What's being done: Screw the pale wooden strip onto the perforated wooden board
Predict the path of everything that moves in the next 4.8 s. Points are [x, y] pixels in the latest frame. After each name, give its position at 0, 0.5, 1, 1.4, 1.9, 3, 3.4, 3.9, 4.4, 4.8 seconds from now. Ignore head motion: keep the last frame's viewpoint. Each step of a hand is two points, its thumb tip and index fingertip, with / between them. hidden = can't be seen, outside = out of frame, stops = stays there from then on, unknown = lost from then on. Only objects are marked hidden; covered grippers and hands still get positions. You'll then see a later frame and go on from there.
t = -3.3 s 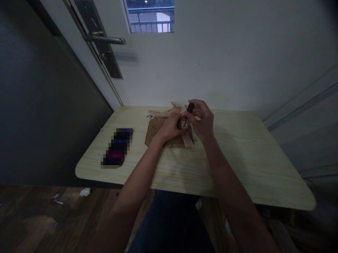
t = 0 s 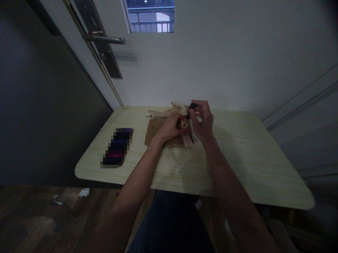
right hand: [189, 111]/[192, 103] [187, 111]/[193, 102] [187, 111]/[190, 102] [187, 112]/[187, 102] [185, 112]/[189, 103] [187, 112]/[186, 101] [187, 112]/[190, 103] [184, 113]/[186, 103] [185, 113]/[186, 101] [182, 115]/[185, 102]

